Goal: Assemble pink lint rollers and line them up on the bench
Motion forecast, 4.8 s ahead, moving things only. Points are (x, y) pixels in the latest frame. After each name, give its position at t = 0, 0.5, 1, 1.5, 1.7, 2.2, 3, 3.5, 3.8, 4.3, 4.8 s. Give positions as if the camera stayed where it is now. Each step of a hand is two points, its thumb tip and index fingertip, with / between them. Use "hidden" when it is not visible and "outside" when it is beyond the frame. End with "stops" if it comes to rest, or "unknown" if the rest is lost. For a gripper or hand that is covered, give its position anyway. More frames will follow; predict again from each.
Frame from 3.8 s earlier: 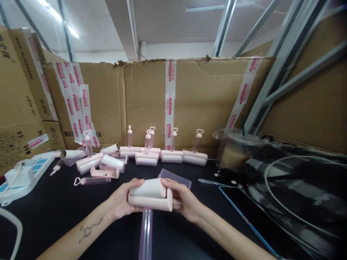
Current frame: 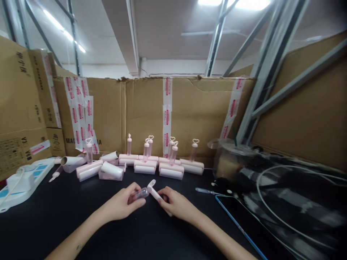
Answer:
clear handle with heart loop: (140, 194) (142, 197) (142, 202) (133, 219) (134, 222) (142, 205) (175, 240) stops
pink roller frame: (155, 194) (158, 192) (160, 195) (157, 198) (160, 199) (163, 189) (177, 212) stops
white adhesive roll: (112, 170) (112, 170) (112, 170) (112, 170) (112, 170) (112, 170) (140, 183) (132, 176) (129, 178) (129, 179) (132, 181)
clear purple roller cover: (110, 176) (110, 176) (110, 176) (110, 176) (110, 176) (110, 176) (152, 195) (150, 190) stops
round pink end cap: hidden hidden hidden hidden hidden hidden hidden hidden (139, 189) (149, 162) (139, 173)
left hand: (143, 200)/(140, 195) (145, 200)/(143, 195) (147, 205)/(143, 208) (147, 204)/(149, 225) (146, 207)/(148, 230) (131, 176)/(143, 189) (145, 196)/(148, 192) (135, 184)/(126, 165) (132, 186)/(127, 171) (133, 184)/(130, 174) (135, 186)/(133, 175)
right hand: (161, 201)/(157, 196) (158, 191)/(152, 178) (159, 204)/(154, 188) (160, 213)/(153, 199) (160, 220)/(152, 202) (162, 193)/(155, 180) (146, 180)/(143, 172) (137, 175)/(132, 166) (146, 183)/(140, 179) (147, 169)/(148, 168) (138, 174)/(132, 172)

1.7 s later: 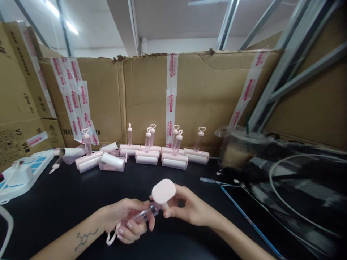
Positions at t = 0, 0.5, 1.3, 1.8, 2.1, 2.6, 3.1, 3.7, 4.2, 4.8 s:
clear handle with heart loop: (136, 218) (143, 200) (181, 240) stops
pink roller frame: (164, 194) (167, 182) (182, 206) stops
white adhesive roll: (113, 161) (113, 161) (142, 174) (133, 168) (131, 170) (131, 171) (133, 173) (130, 173) stops
clear purple roller cover: (111, 167) (111, 167) (155, 191) stops
round pink end cap: hidden hidden hidden hidden (141, 181) (152, 153) (141, 166) hidden hidden hidden
round pink end cap: hidden hidden hidden hidden (149, 183) hidden hidden hidden hidden (157, 162)
left hand: (149, 201)/(150, 226) (132, 169)/(145, 181) (148, 188)/(150, 184) (137, 176)/(127, 157) (133, 178)/(128, 163) (134, 176)/(131, 166) (137, 178)/(135, 167) (129, 166)/(124, 156) (127, 165)/(119, 161) (123, 163)/(124, 164)
right hand: (164, 216)/(155, 196) (167, 187)/(158, 173) (148, 172)/(145, 164) (138, 168)/(132, 158) (148, 175)/(142, 171) (149, 161)/(150, 159) (139, 166)/(133, 164) (150, 173)/(145, 170) (154, 168)/(155, 165) (158, 167)/(158, 167)

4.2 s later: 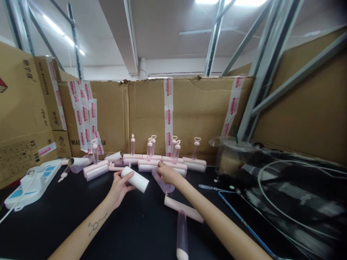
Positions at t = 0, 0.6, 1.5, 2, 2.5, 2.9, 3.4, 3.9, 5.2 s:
clear handle with heart loop: (182, 234) (182, 234) (182, 234) (182, 234) (161, 231) (176, 223) (172, 226) (159, 230) (159, 233)
pink roller frame: (183, 209) (183, 209) (183, 209) (183, 209) (177, 212) (167, 198) (166, 202) (158, 206) (158, 207)
white adhesive roll: (135, 179) (133, 179) (147, 190) (177, 178) (181, 172) (169, 187) (165, 190) (156, 193) (156, 195)
round pink end cap: hidden hidden hidden (163, 179) (164, 171) hidden hidden hidden hidden
round pink end cap: hidden (159, 170) (157, 183) hidden hidden hidden hidden (168, 194) (172, 197)
left hand: (133, 172)/(125, 169) (129, 171)/(130, 171) (140, 179)/(144, 182) (160, 185)/(163, 185) (166, 193)/(161, 187) (161, 200)/(153, 183) (158, 197)/(156, 186) (151, 186)/(151, 190) (152, 190)/(149, 190)
right hand: (156, 176)/(157, 173) (160, 175)/(160, 174) (157, 182)/(151, 181) (178, 170)/(175, 171) (184, 167)/(181, 168) (170, 183)/(171, 181) (167, 189)/(168, 188) (167, 188)/(167, 201) (175, 182)/(167, 187)

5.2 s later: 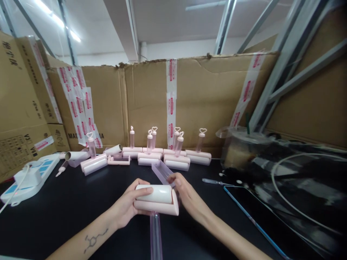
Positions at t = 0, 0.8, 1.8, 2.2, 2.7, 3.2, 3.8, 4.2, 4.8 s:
clear handle with heart loop: (156, 238) (186, 161) (168, 170) (162, 179) (167, 180) (224, 139) (209, 147) stops
pink roller frame: (157, 207) (165, 169) (161, 188) (159, 192) (160, 194) (209, 156) (200, 162) (205, 163) (205, 163)
white adhesive roll: (154, 194) (163, 177) (162, 198) (161, 201) (163, 204) (207, 163) (199, 168) (204, 169) (204, 169)
clear purple roller cover: (163, 173) (161, 187) (166, 207) (165, 207) (165, 209) (206, 167) (199, 171) (204, 173) (204, 173)
pink lint roller with handle: (94, 160) (94, 160) (94, 160) (94, 160) (94, 160) (94, 160) (92, 162) (95, 166) (156, 175)
left hand: (150, 187)/(147, 187) (149, 192)/(140, 169) (154, 208)/(150, 187) (154, 209)/(150, 188) (153, 208)/(150, 188) (153, 202)/(149, 183) (116, 161)/(113, 155) (91, 173)/(91, 163) (133, 172)/(130, 157)
right hand: (176, 179)/(168, 183) (168, 174)/(165, 172) (166, 194)/(166, 191) (164, 195)/(160, 195) (166, 197)/(159, 190) (209, 165)/(211, 153) (198, 165)/(205, 144) (140, 182)/(134, 174) (163, 180)/(163, 172)

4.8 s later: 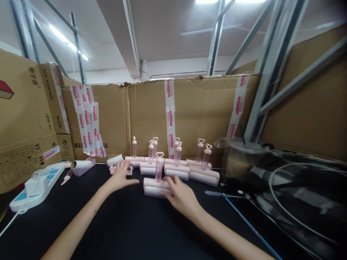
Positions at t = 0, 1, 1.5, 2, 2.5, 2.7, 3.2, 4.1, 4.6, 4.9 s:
pink lint roller with handle: (158, 183) (176, 180) (172, 175) stops
pink roller frame: (120, 172) (121, 174) (122, 186) (143, 219) (137, 214) (131, 209) (134, 178) (142, 208) (152, 181) (153, 180)
clear handle with heart loop: hidden hidden hidden (147, 205) (147, 205) (152, 203) (163, 198) (157, 202) (169, 185) (168, 184)
white adhesive roll: (116, 160) (116, 160) (121, 172) (145, 193) (146, 187) (144, 185) (149, 184) (149, 184) (137, 189) (128, 193)
clear purple roller cover: hidden hidden (127, 178) (141, 186) (140, 185) (137, 186) (143, 192) stops
left hand: (136, 180)/(133, 166) (125, 177)/(121, 168) (123, 190)/(124, 188) (143, 224)/(143, 218) (136, 221)/(137, 215) (127, 215)/(130, 214) (138, 165)/(139, 169) (145, 188)/(145, 188) (134, 171)/(150, 176) unknown
right hand: (165, 189)/(165, 181) (178, 182)/(173, 177) (170, 196)/(164, 195) (162, 206)/(147, 189) (158, 194)/(145, 182) (146, 205)/(141, 190) (162, 191)/(161, 184) (157, 209)/(150, 197) (166, 187)/(160, 183) (163, 187)/(161, 181)

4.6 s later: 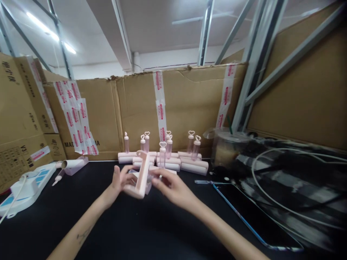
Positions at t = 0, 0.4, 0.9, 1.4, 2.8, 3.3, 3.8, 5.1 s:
pink roller frame: (141, 176) (142, 174) (148, 163) (139, 163) (143, 228) stops
clear handle with heart loop: (155, 178) (155, 177) (161, 171) (150, 184) (123, 218) (126, 216) stops
white adhesive roll: (126, 184) (117, 188) (104, 195) (94, 203) (94, 203) (96, 197) (103, 181) (126, 183)
round pink end cap: hidden hidden (140, 188) (140, 188) (140, 188) (140, 188) (142, 187) (157, 171)
right hand: (153, 180)/(149, 176) (151, 180)/(150, 174) (156, 176)/(156, 167) (145, 183)/(143, 170) (143, 184)/(138, 186) (140, 181)/(138, 181) (142, 183)/(139, 185) (163, 165)/(157, 170)

